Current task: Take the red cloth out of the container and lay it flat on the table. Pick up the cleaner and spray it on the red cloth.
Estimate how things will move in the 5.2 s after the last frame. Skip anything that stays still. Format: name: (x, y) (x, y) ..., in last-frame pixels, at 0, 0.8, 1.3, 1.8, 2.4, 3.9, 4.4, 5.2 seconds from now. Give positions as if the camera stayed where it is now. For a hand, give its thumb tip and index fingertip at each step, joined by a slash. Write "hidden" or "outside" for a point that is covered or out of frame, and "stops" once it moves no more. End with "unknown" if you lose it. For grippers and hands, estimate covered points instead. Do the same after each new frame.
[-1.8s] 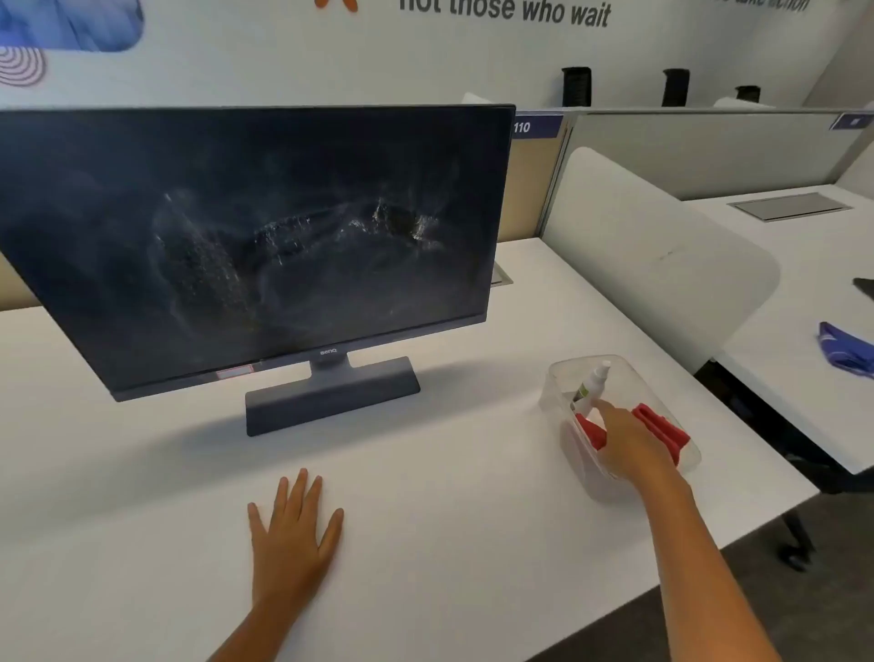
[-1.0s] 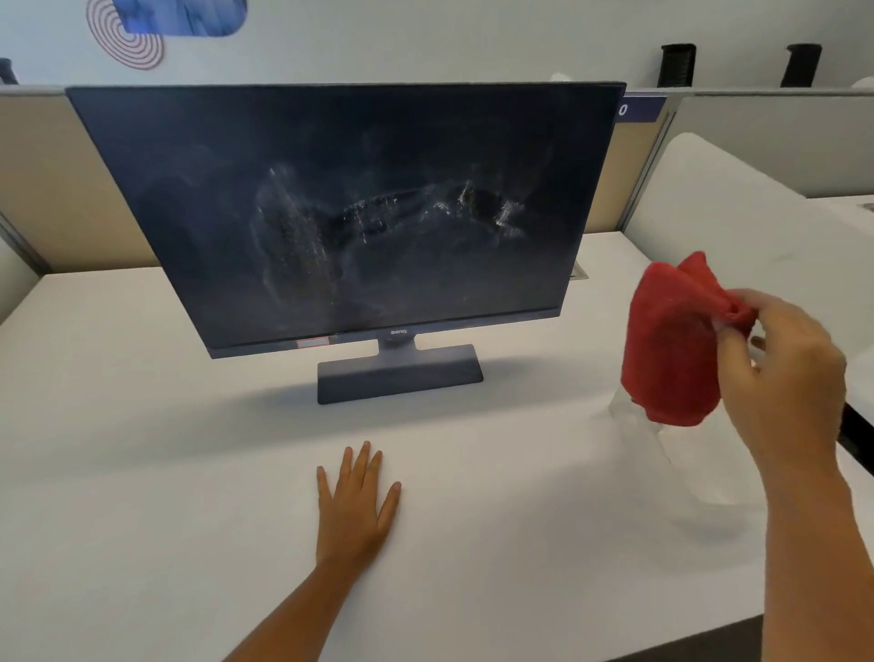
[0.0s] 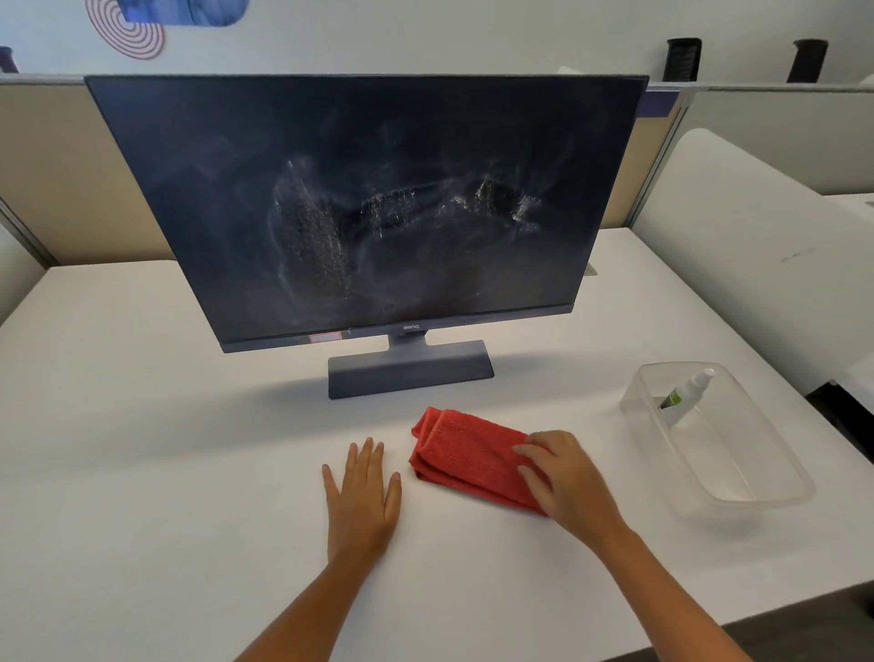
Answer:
red cloth: (478, 459) (487, 458) (488, 427) (493, 503) stops
white spray cleaner bottle: (684, 396) (684, 396) (684, 396) (684, 396) (684, 396) (573, 389) (484, 487) (485, 516)
left hand: (391, 476)/(378, 443) (391, 471)/(379, 441) (392, 472)/(379, 441) (425, 489)/(402, 437) (442, 512)/(425, 450) (437, 502)/(418, 449) (437, 500)/(417, 447) (433, 496)/(415, 444)
right hand: (529, 474)/(520, 453) (508, 403)/(498, 398) (465, 429)/(478, 397) (463, 531)/(459, 477) (496, 463)/(510, 421) (582, 352)/(574, 337) (475, 434)/(463, 436) (458, 448)/(468, 486)

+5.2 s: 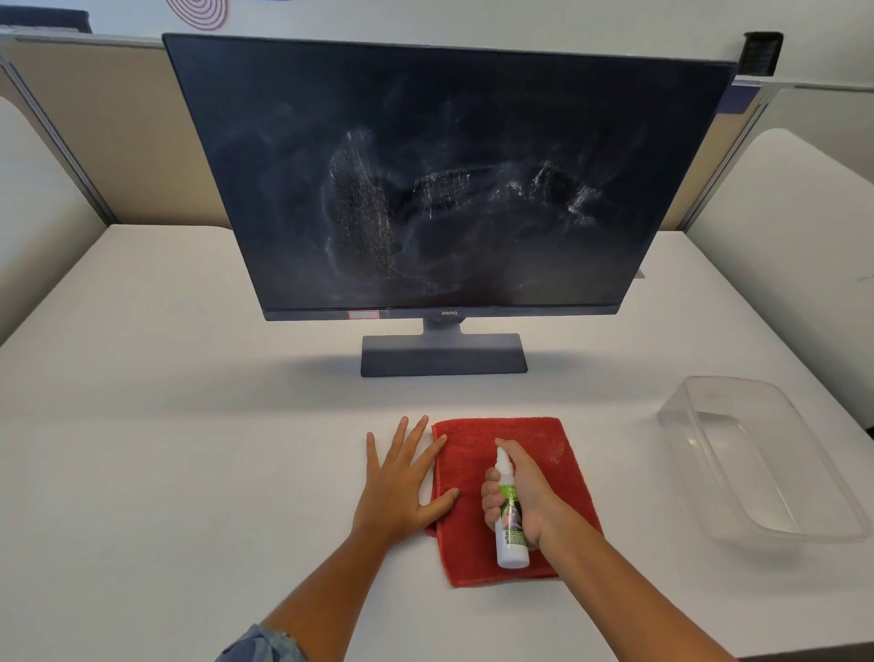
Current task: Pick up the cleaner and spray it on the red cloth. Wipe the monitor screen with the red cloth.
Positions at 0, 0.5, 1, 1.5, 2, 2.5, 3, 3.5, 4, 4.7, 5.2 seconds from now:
white spray cleaner bottle: (509, 510) (507, 506) (520, 549) (531, 562) (532, 566) (533, 562) (531, 552) (583, 489) (638, 432) (630, 438) (630, 438)
left hand: (457, 484)/(442, 431) (456, 484)/(442, 431) (456, 487)/(442, 432) (455, 488)/(443, 434) (455, 489)/(442, 434) (456, 489)/(443, 435) (455, 490)/(442, 436) (455, 489)/(443, 435) (456, 489)/(444, 436) (455, 489)/(443, 436) (466, 466)/(451, 420)
right hand: (487, 440)/(494, 478) (489, 448)/(499, 472) (501, 482)/(512, 512) (514, 495)/(526, 521) (515, 499)/(529, 526) (514, 489)/(527, 521) (516, 482)/(527, 510) (589, 426)/(590, 447) (625, 416)/(644, 408) (585, 415)/(619, 381) (474, 481)/(479, 440)

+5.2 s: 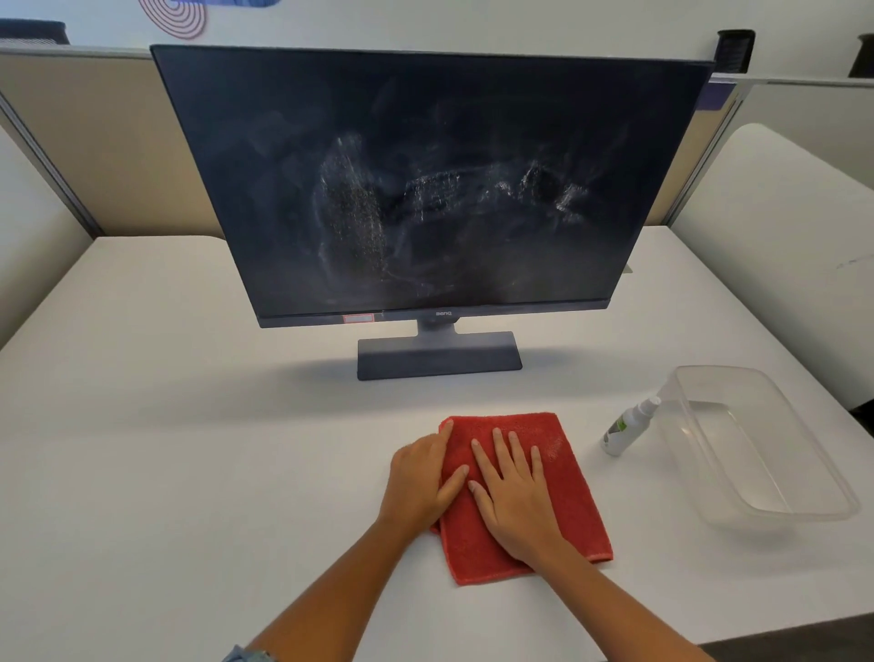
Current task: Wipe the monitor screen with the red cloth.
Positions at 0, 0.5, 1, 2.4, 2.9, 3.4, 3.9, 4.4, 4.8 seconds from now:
red cloth: (519, 496) (516, 503) (432, 400) (362, 149) (320, 301) (314, 145) (359, 308) (429, 90) (380, 278)
left hand: (466, 464)/(449, 419) (477, 450)/(470, 443) (433, 361)/(436, 303) (239, 57)/(254, 27) (223, 38)/(258, 29) (223, 29)/(261, 32) (229, 33)/(261, 35) (235, 32)/(263, 34) (237, 39)/(263, 38)
right hand: (475, 478)/(478, 438) (473, 482)/(485, 441) (390, 440)/(419, 386) (335, 131)/(403, 75) (291, 320)/(271, 279) (289, 143)/(277, 77) (350, 321)/(326, 290) (431, 58)/(477, 0) (352, 280)/(362, 233)

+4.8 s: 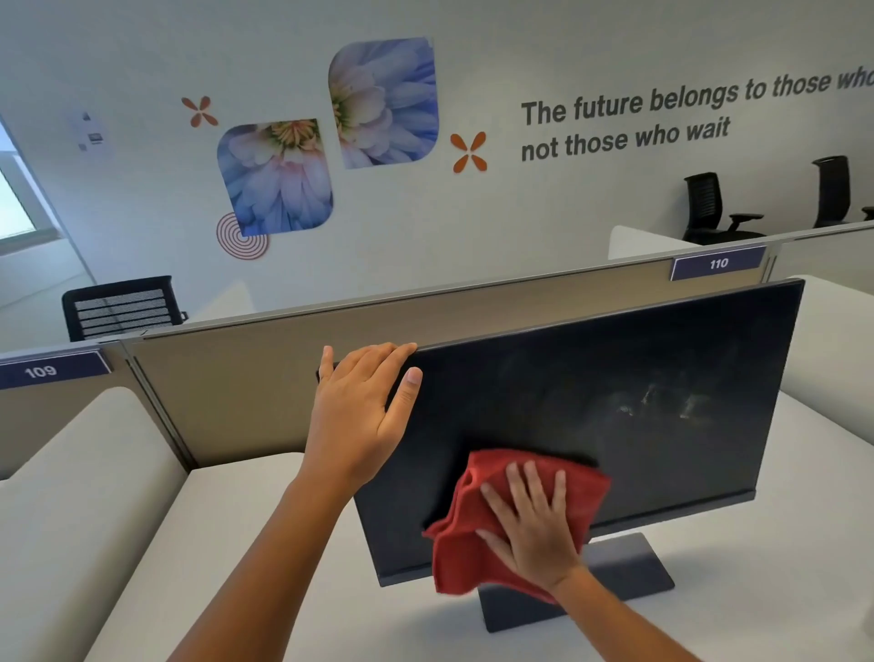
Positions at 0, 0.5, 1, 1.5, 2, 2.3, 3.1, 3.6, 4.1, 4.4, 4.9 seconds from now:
red cloth: (516, 521) (515, 548) (533, 523) (676, 407) (663, 409) (549, 455) (704, 358) (577, 531) (663, 467) (696, 448) (562, 546)
left hand: (410, 367)/(413, 344) (466, 352)/(455, 325) (532, 346)/(514, 324) (542, 344)/(517, 326) (541, 339)/(521, 324) (531, 334)/(515, 324) (529, 328)/(510, 324) (529, 341)/(509, 326) (541, 375)/(506, 322) stops
right hand: (479, 520)/(483, 467) (490, 556)/(486, 505) (515, 508)/(511, 470) (714, 374)/(755, 354) (616, 419)/(640, 452) (497, 465)/(535, 400) (693, 330)/(759, 309) (548, 532)/(555, 492) (659, 433)/(711, 408) (692, 406)/(758, 411) (566, 523)/(580, 510)

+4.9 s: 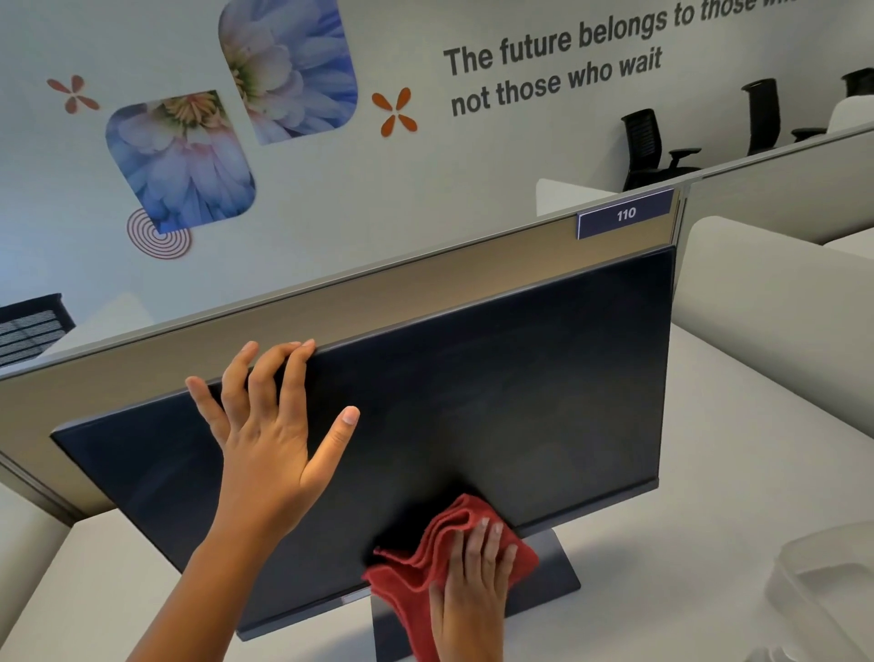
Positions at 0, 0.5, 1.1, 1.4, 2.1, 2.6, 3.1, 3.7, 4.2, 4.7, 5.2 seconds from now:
red cloth: (448, 569) (597, 485) (367, 550) (355, 557) (612, 424) (387, 465) hidden hidden hidden (494, 461) (595, 481)
left hand: (350, 403)/(314, 343) (337, 397)/(309, 339) (331, 399)/(307, 341) (325, 397)/(309, 339) (311, 387)/(308, 340) (313, 386)/(307, 334) unknown
right hand: (450, 544)/(473, 520) (593, 451)/(659, 445) (270, 625)/(304, 519) (295, 582)/(285, 515) (598, 375)/(658, 353) (283, 475)/(308, 410) unknown

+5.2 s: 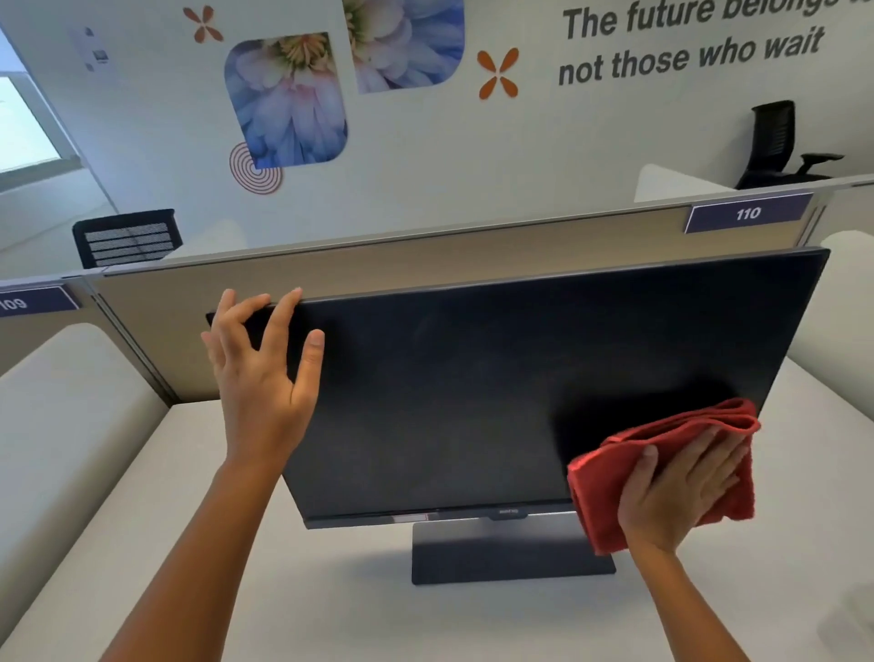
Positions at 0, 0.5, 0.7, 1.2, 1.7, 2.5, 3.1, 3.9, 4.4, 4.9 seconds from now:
red cloth: (662, 474) (579, 528) (532, 541) (398, 567) (456, 543) (566, 354) (647, 444) (356, 458) (421, 475) (632, 426)
left hand: (310, 328)/(290, 292) (318, 331)/(291, 297) (321, 332)/(292, 298) (322, 338)/(291, 302) (323, 338)/(291, 299) (323, 336)/(293, 298) (319, 336)/(293, 301) (308, 334)/(288, 299) (324, 344)/(291, 300) (327, 347)/(291, 298)
right hand: (656, 442)/(721, 431) (542, 524)/(577, 511) (492, 531)/(515, 528) (336, 615)/(343, 550) (421, 543)/(451, 522) (508, 324)/(570, 278) (641, 392)/(702, 398) (285, 482)/(278, 422) (369, 490)/(368, 434) (559, 414)/(606, 370)

